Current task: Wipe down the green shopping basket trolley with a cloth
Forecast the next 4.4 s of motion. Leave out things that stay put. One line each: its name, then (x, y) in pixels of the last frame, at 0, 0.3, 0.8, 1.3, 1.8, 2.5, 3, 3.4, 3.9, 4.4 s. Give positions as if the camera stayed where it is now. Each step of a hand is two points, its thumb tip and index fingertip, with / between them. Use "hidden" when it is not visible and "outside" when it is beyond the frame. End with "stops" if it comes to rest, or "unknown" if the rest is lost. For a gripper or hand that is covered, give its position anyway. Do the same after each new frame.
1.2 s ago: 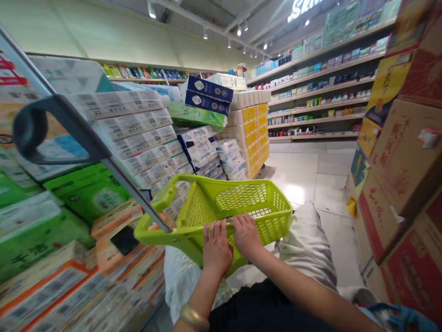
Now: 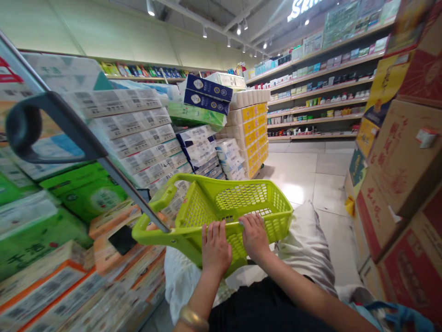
small white wiping cloth: (241, 222) (243, 224) (273, 223) (267, 226) (235, 231) (238, 231) (251, 228) (249, 228) (241, 225) (241, 222)
right hand: (246, 228)/(238, 221) (248, 230)/(239, 219) (276, 227)/(270, 222) (276, 229)/(267, 225) (243, 232)/(234, 231) (246, 232)/(237, 231) (259, 229)/(251, 227) (256, 230)/(248, 227) (243, 222)/(237, 224) (241, 220)/(239, 221)

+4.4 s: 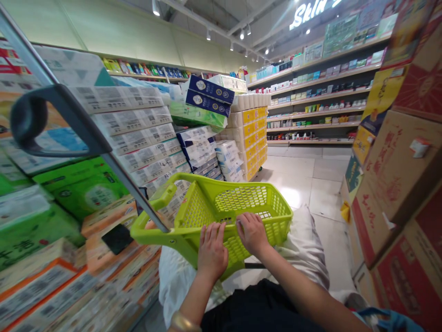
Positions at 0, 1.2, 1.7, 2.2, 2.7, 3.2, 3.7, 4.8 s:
green shopping basket trolley: (220, 210) (221, 209) (221, 206) (225, 205) (228, 201) (229, 200) (228, 203) (233, 205)
small white wiping cloth: (239, 224) (260, 218) (263, 220) (270, 225) (260, 234) (242, 244) (260, 239) (262, 241)
left hand: (221, 246)/(226, 223) (219, 243)/(224, 221) (211, 237)/(215, 215) (211, 234)/(214, 211) (214, 234)/(218, 211) (226, 250)/(231, 224) (235, 253)/(243, 225) (227, 243)/(226, 226)
right hand: (239, 222)/(237, 223) (261, 218)/(257, 216) (265, 221)/(260, 218) (270, 226)/(267, 224) (261, 234)/(256, 230) (247, 244)/(239, 239) (264, 241)/(258, 237) (265, 242)/(258, 238)

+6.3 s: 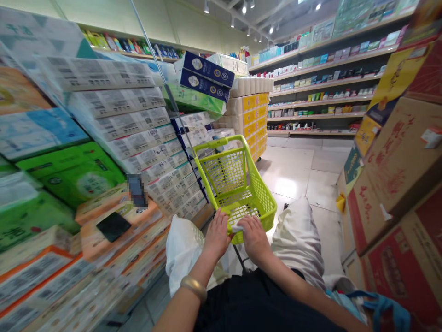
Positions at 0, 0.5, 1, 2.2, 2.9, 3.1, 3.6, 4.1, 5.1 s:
small white wiping cloth: (237, 229) (240, 228) (241, 228) (269, 220) (245, 225) (233, 232) (234, 232) (233, 232) (238, 232)
right hand: (246, 229)/(238, 226) (250, 228)/(241, 224) (250, 228)/(241, 224) (268, 222)/(263, 218) (251, 231)/(241, 222) (242, 237)/(230, 228) (244, 236)/(232, 228) (243, 237)/(231, 230) (248, 234)/(237, 227)

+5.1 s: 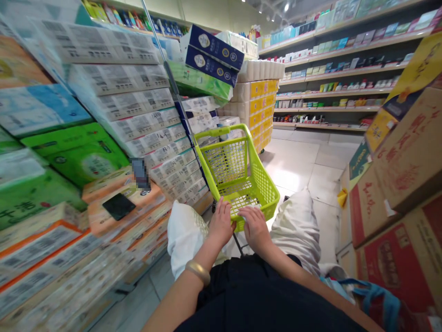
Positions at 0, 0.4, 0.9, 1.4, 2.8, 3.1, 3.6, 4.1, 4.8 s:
green shopping basket trolley: (236, 175) (236, 174) (237, 175) (237, 176) (230, 183) (230, 185) (231, 184) (225, 180) (226, 179)
small white wiping cloth: (238, 218) (253, 210) (254, 210) (266, 207) (226, 225) (226, 226) (228, 217) (228, 207) (216, 214)
left hand: (232, 221)/(233, 207) (233, 221)/(234, 207) (232, 222)/(234, 207) (232, 222)/(234, 207) (193, 221)/(196, 201) (224, 236)/(227, 213) (227, 231)/(222, 224) (223, 229)/(218, 222) (219, 226)/(220, 212)
right hand: (248, 221)/(238, 213) (257, 216)/(248, 208) (258, 215)/(249, 208) (269, 211)/(260, 204) (232, 229)/(221, 226) (235, 233)/(223, 230) (233, 222)/(222, 218) (234, 209)/(224, 207) (224, 216)/(212, 215)

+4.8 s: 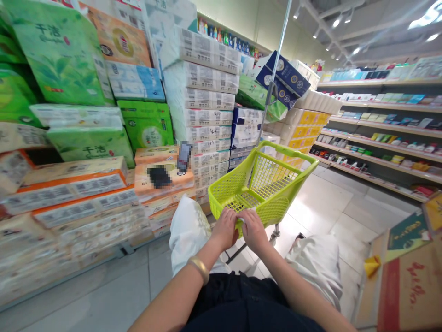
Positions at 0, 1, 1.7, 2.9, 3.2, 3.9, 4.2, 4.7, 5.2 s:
green shopping basket trolley: (257, 190) (257, 190) (258, 192) (262, 196) (267, 196) (273, 198) stops
small white wiping cloth: (240, 219) (243, 221) (256, 221) (255, 221) (255, 218) (260, 218) (254, 219) (261, 217) (257, 218)
left hand: (236, 231)/(241, 219) (237, 236)/(243, 222) (236, 240)/(244, 231) (233, 239)/(241, 231) (235, 235)/(240, 227) (241, 230)/(241, 227) stops
right hand: (246, 224)/(235, 218) (252, 226)/(241, 218) (260, 224)/(251, 220) (260, 226)/(250, 220) (260, 224)/(250, 215) stops

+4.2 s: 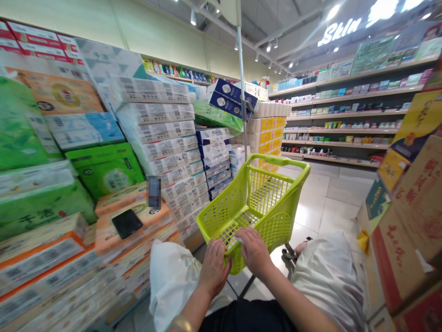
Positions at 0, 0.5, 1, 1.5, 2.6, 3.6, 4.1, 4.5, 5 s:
small white wiping cloth: (239, 239) (245, 234) (241, 236) (237, 241) (240, 237) (247, 231) (232, 234) (242, 228) (249, 222)
left hand: (229, 257)/(229, 250) (228, 256)/(228, 250) (228, 256)/(228, 251) (228, 257)/(228, 250) (228, 258)/(229, 251) (227, 257)/(227, 254) (211, 255)/(214, 245) (228, 254)/(230, 231) (227, 257)/(228, 236)
right hand: (244, 245)/(233, 237) (249, 242)/(238, 232) (247, 244)/(236, 235) (244, 248)/(232, 238) (247, 245)/(234, 237) (253, 237)/(242, 230) (239, 240)/(228, 232) (250, 233)/(238, 224) (257, 230)/(246, 221)

